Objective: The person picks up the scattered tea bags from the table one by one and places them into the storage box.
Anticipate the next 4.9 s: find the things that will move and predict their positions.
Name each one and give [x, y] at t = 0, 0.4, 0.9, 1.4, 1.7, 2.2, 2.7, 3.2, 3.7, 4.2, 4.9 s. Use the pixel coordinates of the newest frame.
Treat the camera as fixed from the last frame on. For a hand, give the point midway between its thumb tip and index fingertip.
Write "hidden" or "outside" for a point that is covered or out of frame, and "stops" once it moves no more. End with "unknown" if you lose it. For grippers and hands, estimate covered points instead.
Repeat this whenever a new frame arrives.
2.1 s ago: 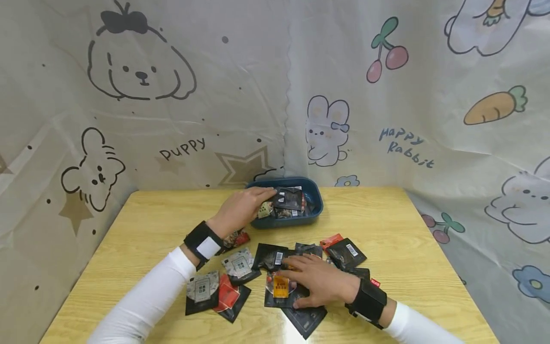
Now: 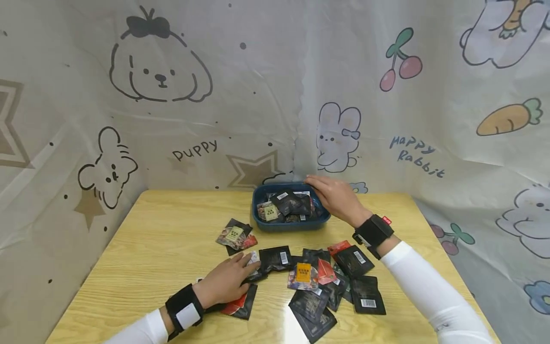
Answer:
white-label tea bag: [252, 265] [255, 266] [249, 242] [266, 184] [280, 177] [278, 196] [270, 201] stops
orange-label tea bag: [302, 274] [302, 274] [302, 274] [302, 274] [301, 274] [300, 274] [295, 275] [307, 245] [321, 213] [306, 190] [301, 203]
black tea bag with barcode: [276, 259] [276, 259] [276, 259] [276, 259] [276, 259] [276, 259] [289, 247] [287, 249] [286, 256] [276, 271] [268, 228]
left hand: [251, 270] [248, 266] [243, 241] [255, 190] [271, 181] [280, 192] [282, 234] [282, 251] [278, 256] [267, 268] [261, 231]
right hand: [302, 185] [294, 196] [300, 226] [292, 275] [292, 276] [290, 276] [290, 273] [306, 248] [314, 219] [299, 192] [305, 217]

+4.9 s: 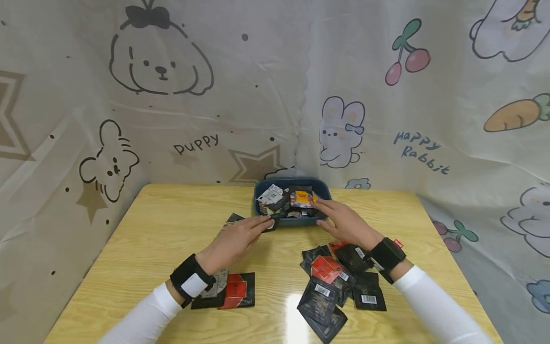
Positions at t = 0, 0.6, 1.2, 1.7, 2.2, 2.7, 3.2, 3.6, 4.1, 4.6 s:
black tea bag with barcode: [269, 225] [283, 191] [279, 195] [279, 195] [279, 195] [279, 195] [279, 195] [279, 195] [279, 195] hidden
red-label tea bag: [325, 269] [325, 269] [325, 269] [318, 267] [318, 258] [307, 258] [308, 190] [303, 205] stops
red-label tea bag: [237, 290] [237, 290] [237, 290] [239, 290] [252, 274] [253, 273] [253, 272] [250, 252] [270, 190] [286, 197]
left hand: [262, 227] [279, 191] [263, 215] [239, 285] [249, 277] [248, 275] [245, 270] [244, 252] [263, 200] [284, 196]
right hand: [307, 213] [311, 275] [307, 271] [304, 266] [308, 251] [307, 251] [309, 196] [307, 211] [324, 257] [329, 267]

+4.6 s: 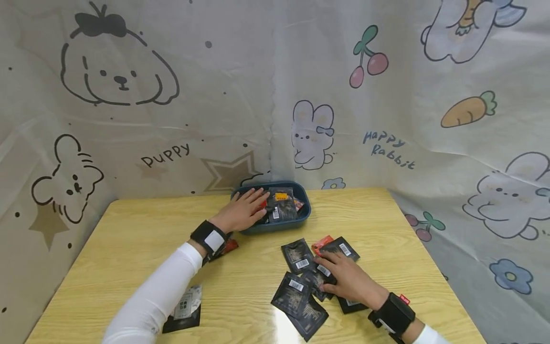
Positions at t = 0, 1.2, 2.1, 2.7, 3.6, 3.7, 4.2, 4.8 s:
white-label tea bag: [185, 308] [215, 288] [261, 199] [253, 209] stops
black tea bag with white label: [321, 275] [314, 267] [310, 273] [315, 212] [288, 204] stops
black tea bag with barcode: [291, 292] [291, 292] [291, 292] [291, 292] [291, 292] [276, 306] [281, 298] [258, 225]
black tea bag with barcode: [297, 255] [297, 255] [297, 255] [297, 255] [297, 255] [297, 255] [293, 254] [285, 256]
left hand: [261, 201] [214, 281] [252, 204] [254, 226] [275, 296] [280, 304] [280, 307] [252, 226]
right hand: [309, 269] [308, 258] [309, 266] [315, 212] [290, 221] [293, 225] [291, 251] [282, 259]

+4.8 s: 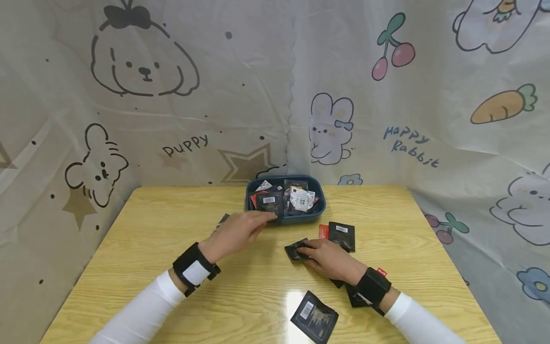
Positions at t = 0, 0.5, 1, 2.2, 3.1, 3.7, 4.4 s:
black tea bag with barcode: [273, 217] [275, 192] [268, 202] [268, 202] [268, 202] hidden hidden
black tea bag with barcode: [298, 249] [295, 254] [317, 221] [295, 199] stops
yellow-green-label tea bag: [223, 223] hidden hidden [236, 239] [251, 204] [273, 191] [262, 199]
black tea bag with barcode: [342, 236] [342, 236] [342, 236] [342, 236] [333, 235] [337, 239] [319, 198]
left hand: [267, 219] [270, 189] [263, 205] [237, 242] [245, 208] [268, 194] [248, 247]
right hand: [295, 253] [294, 252] [310, 221] [318, 222] [319, 239] [327, 241] [318, 201]

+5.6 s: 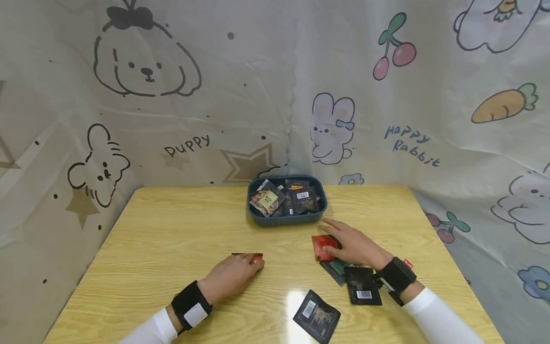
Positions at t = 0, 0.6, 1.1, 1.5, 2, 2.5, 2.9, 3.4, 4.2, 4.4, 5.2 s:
red-label tea bag: [250, 257] [265, 209] [277, 195] [273, 197] [273, 197] [273, 197] [273, 197] [273, 197] hidden hidden hidden
red-label tea bag: [326, 247] [320, 247] [321, 241] [324, 210] [298, 187] [299, 203] stops
black tea bag with barcode: [317, 316] [317, 316] [317, 316] [317, 316] [317, 316] [323, 319] [318, 307] [292, 277] [278, 193] [280, 200] [272, 199]
green-label tea bag: [335, 269] [335, 269] [335, 269] [335, 269] [335, 269] [335, 269] [335, 269] [334, 262] [321, 264] [318, 266] [315, 195]
left hand: [254, 263] [257, 214] [276, 198] [275, 204] [294, 259] [317, 328] [318, 323] [285, 271] [272, 192] [279, 196] [296, 230]
right hand: [313, 236] [310, 246] [312, 240] [317, 213] [294, 190] [305, 204] [326, 231] [320, 262] [311, 265] [308, 265] [312, 203]

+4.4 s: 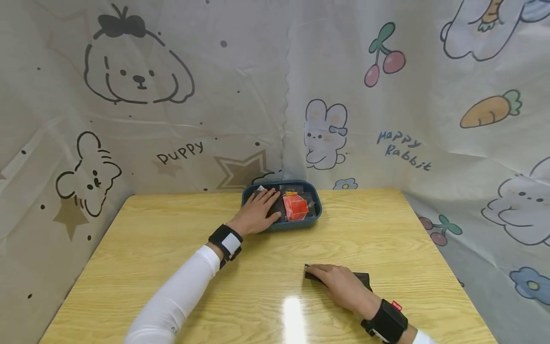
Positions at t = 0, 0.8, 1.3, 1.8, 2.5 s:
green-label tea bag: [314, 272] [310, 201] [288, 192] [288, 194] [288, 197]
black tea bag with barcode: [363, 281] [363, 281] [363, 281] [346, 306] [319, 311]
left hand: [274, 201] [292, 235] [350, 317] [344, 314] [322, 303]
right hand: [304, 271] [307, 208] [285, 198] [284, 200] [282, 204]

